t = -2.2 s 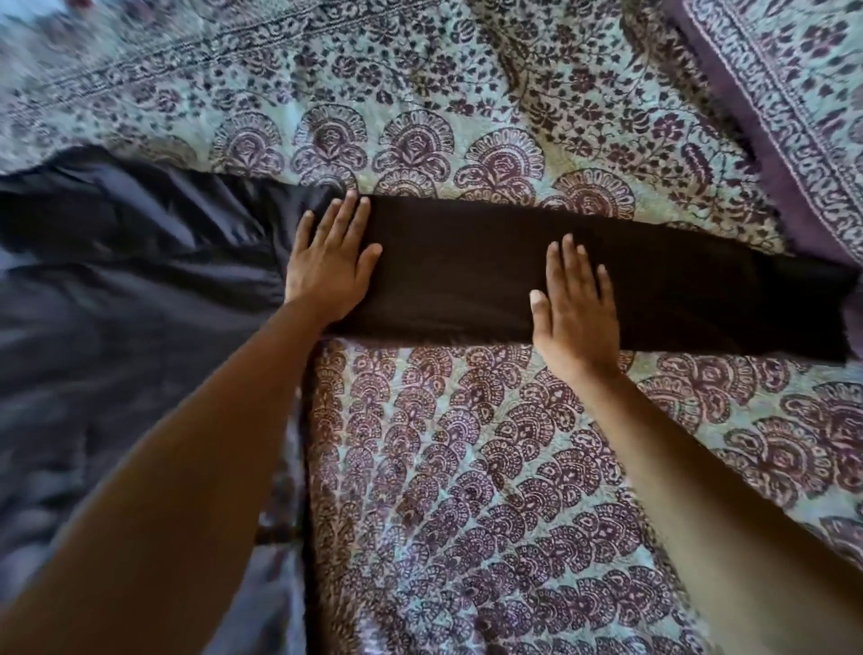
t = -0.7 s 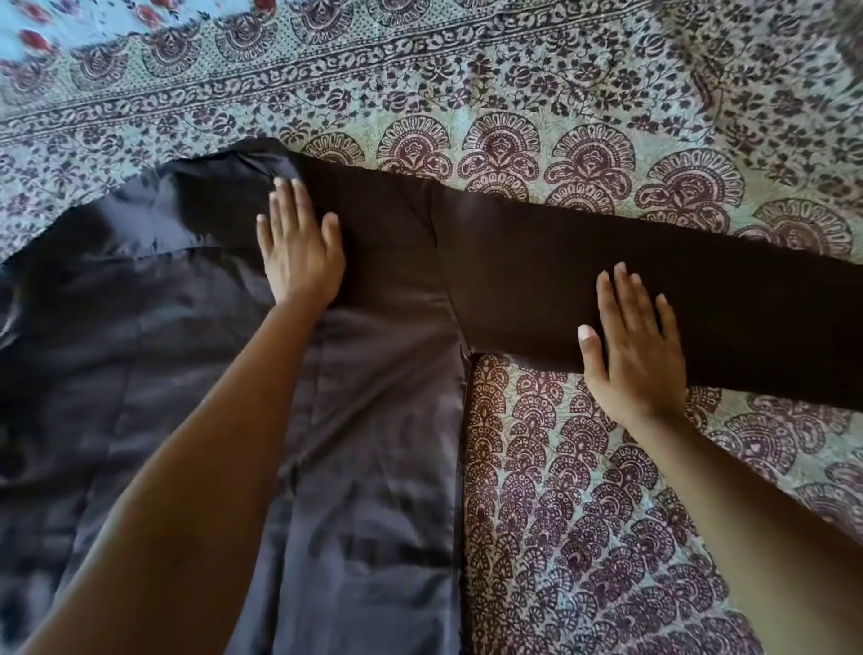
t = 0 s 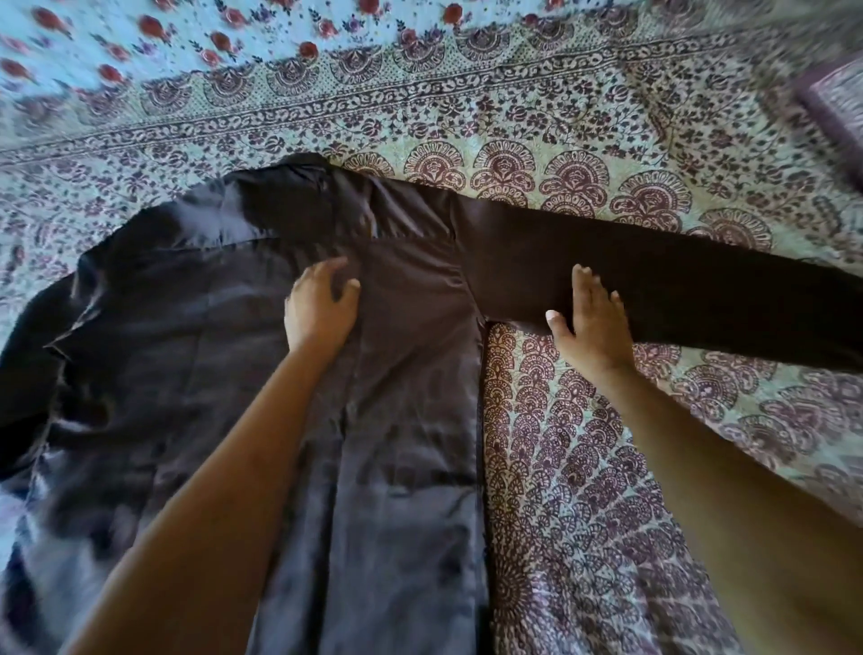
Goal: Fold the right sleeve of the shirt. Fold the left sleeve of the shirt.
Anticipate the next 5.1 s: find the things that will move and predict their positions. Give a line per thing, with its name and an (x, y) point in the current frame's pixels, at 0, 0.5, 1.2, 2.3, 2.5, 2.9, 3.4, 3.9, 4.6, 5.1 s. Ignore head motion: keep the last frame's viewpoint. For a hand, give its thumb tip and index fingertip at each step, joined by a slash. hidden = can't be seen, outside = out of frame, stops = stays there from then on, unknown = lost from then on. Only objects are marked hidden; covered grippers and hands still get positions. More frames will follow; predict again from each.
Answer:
dark brown long-sleeved shirt: (317, 412) (317, 412) (317, 412) (317, 412) (391, 423) (341, 427) (269, 420) (110, 438) (46, 416) (62, 406)
left hand: (350, 279)/(340, 257) (188, 530)/(155, 433) unknown
right hand: (554, 309)/(579, 265) (352, 594)/(392, 463) unknown

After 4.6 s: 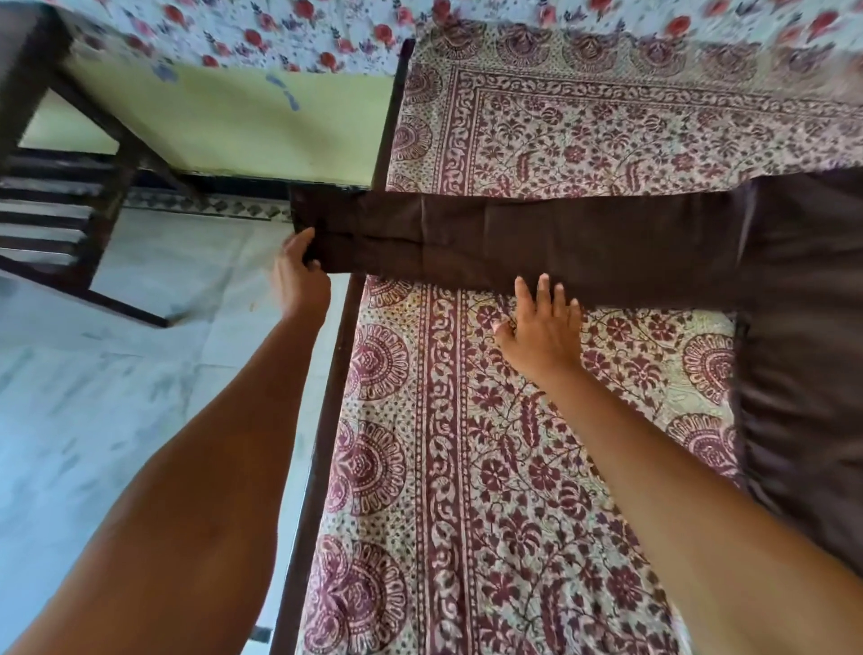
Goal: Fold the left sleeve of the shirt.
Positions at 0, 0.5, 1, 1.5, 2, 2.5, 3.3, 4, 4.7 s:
dark brown long-sleeved shirt: (816, 385) (830, 377) outside stops
left hand: (305, 273)/(305, 233) (344, 273)/(341, 248) (496, 259)/(480, 223) (685, 253)/(675, 215) (641, 220)/(633, 192) (757, 216)/(760, 185) (727, 213)/(721, 183) (563, 212)/(560, 178) (422, 220)/(410, 189)
right hand: (503, 320)/(522, 273) (505, 317)/(520, 279) (584, 311)/(609, 277) (762, 315)/(785, 287) (758, 321)/(802, 294) (761, 322)/(809, 302) (746, 325)/(781, 295) (685, 272)/(699, 243) (581, 267)/(595, 232)

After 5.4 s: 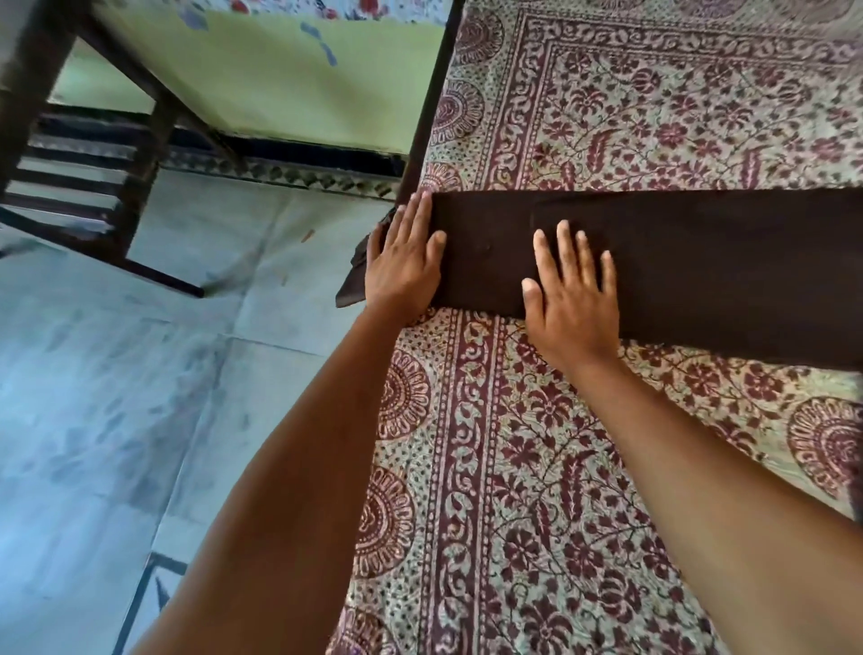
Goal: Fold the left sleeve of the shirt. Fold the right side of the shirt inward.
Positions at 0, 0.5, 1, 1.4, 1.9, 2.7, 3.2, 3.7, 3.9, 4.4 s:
dark brown long-sleeved shirt: (796, 284) (796, 284) (796, 284) (796, 284) (796, 284) outside outside outside outside outside
left hand: (436, 231)/(424, 191) (556, 315)/(529, 235) outside unknown
right hand: (529, 281)/(542, 237) (699, 368)/(728, 293) outside unknown

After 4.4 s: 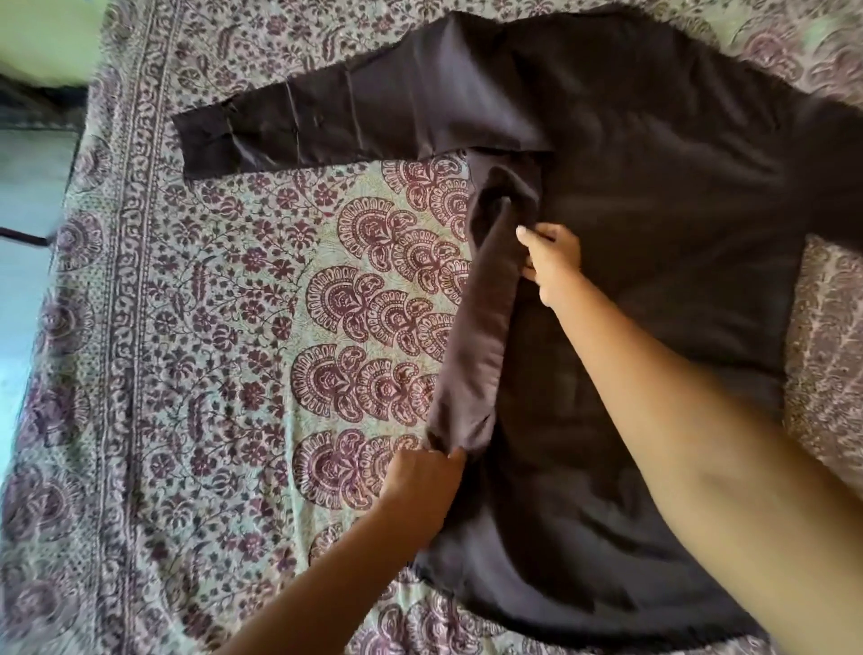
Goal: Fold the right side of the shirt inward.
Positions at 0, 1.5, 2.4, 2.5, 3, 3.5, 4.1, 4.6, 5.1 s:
dark brown long-sleeved shirt: (627, 311) (623, 306) (621, 304) (616, 293) (599, 250) (659, 267) (628, 281) (607, 271) (607, 286)
left hand: (438, 473)/(458, 436) (405, 522)/(401, 515) (367, 159)/(362, 137) (329, 149)/(294, 130) (311, 90)/(300, 54) outside (467, 78)/(491, 40) (516, 39)/(528, 21) (543, 86)/(548, 57)
right hand: (513, 231)/(524, 228) (476, 538)/(500, 558) (495, 192)/(520, 138) (492, 183)/(505, 125) (486, 159)/(485, 123) outside (660, 125)/(664, 98) (631, 70)/(638, 85) (647, 129)/(663, 108)

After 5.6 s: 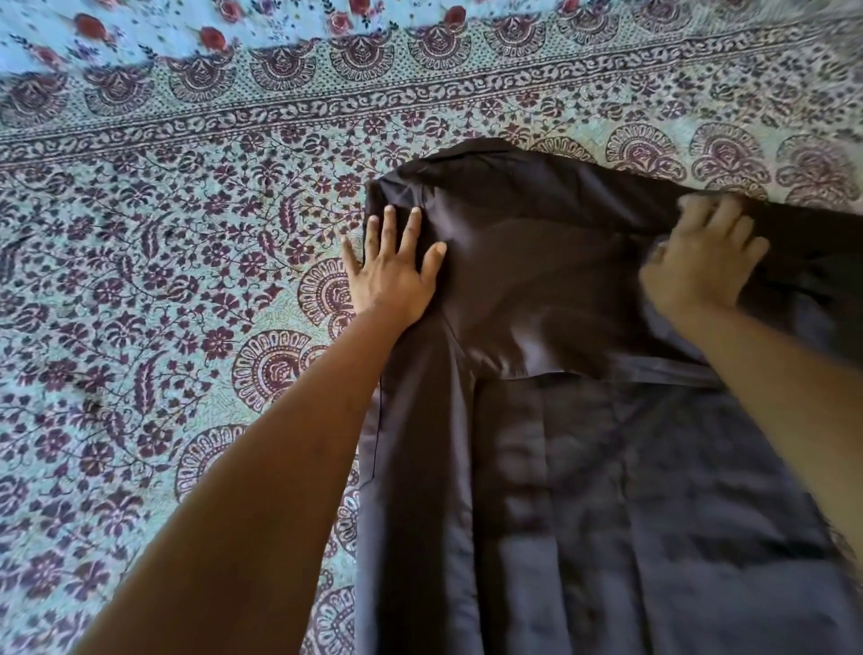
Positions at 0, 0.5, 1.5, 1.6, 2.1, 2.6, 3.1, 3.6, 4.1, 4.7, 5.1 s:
left hand: (436, 242)/(411, 206) (425, 257)/(412, 215) (413, 431)/(402, 389) (391, 370)/(392, 350) (380, 201)/(364, 191) (408, 214)/(401, 180) (404, 211)/(393, 180) (433, 234)/(406, 191) (404, 283)/(376, 247) (402, 208)/(387, 175) (471, 594)/(478, 516)
right hand: (663, 248)/(687, 207) (589, 323)/(620, 278) (487, 408)/(502, 360) (480, 388)/(492, 335) (399, 315)/(405, 262) (475, 227)/(479, 190) (588, 206)/(609, 208) (502, 349)/(519, 295) (472, 324)/(481, 268) (442, 271)/(450, 226) (441, 278)/(457, 231)

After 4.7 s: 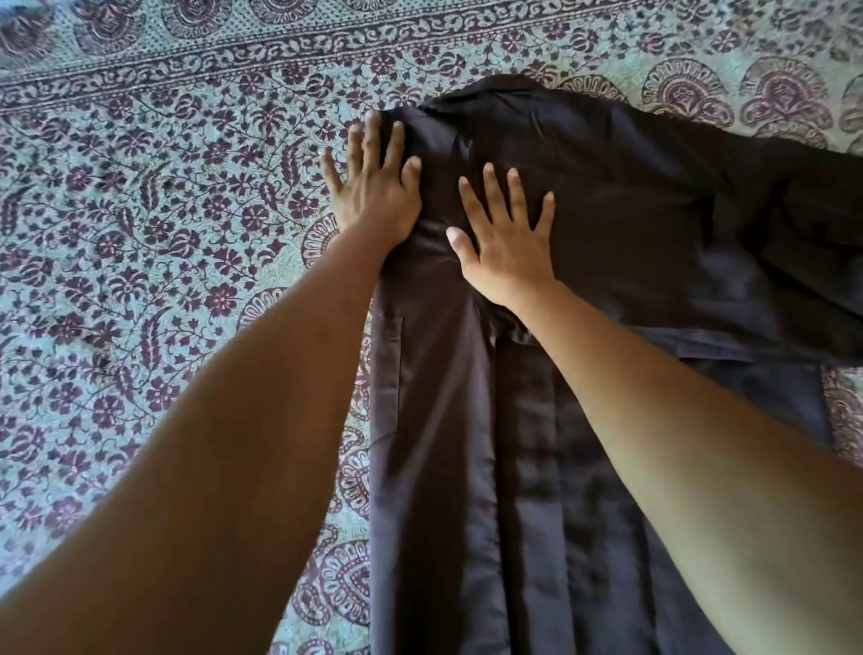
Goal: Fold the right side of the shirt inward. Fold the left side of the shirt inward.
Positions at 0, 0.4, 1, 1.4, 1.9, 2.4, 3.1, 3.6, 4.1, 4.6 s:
dark brown long-sleeved shirt: (593, 398) (593, 398) (593, 398) (593, 398) (593, 398) (593, 398) (516, 408) (520, 413) (582, 425) (600, 418)
left hand: (412, 156)/(396, 119) (473, 553)/(483, 480) outside outside outside outside (707, 348)/(698, 294) (673, 323)/(667, 297) (328, 159)/(323, 155) (228, 563)/(237, 578)
right hand: (454, 227)/(464, 177) (452, 235)/(471, 183) (414, 384)/(412, 325) (415, 562)/(407, 484) outside/(424, 580) outside/(478, 576) outside outside (566, 301)/(557, 262) (519, 406)/(516, 408)

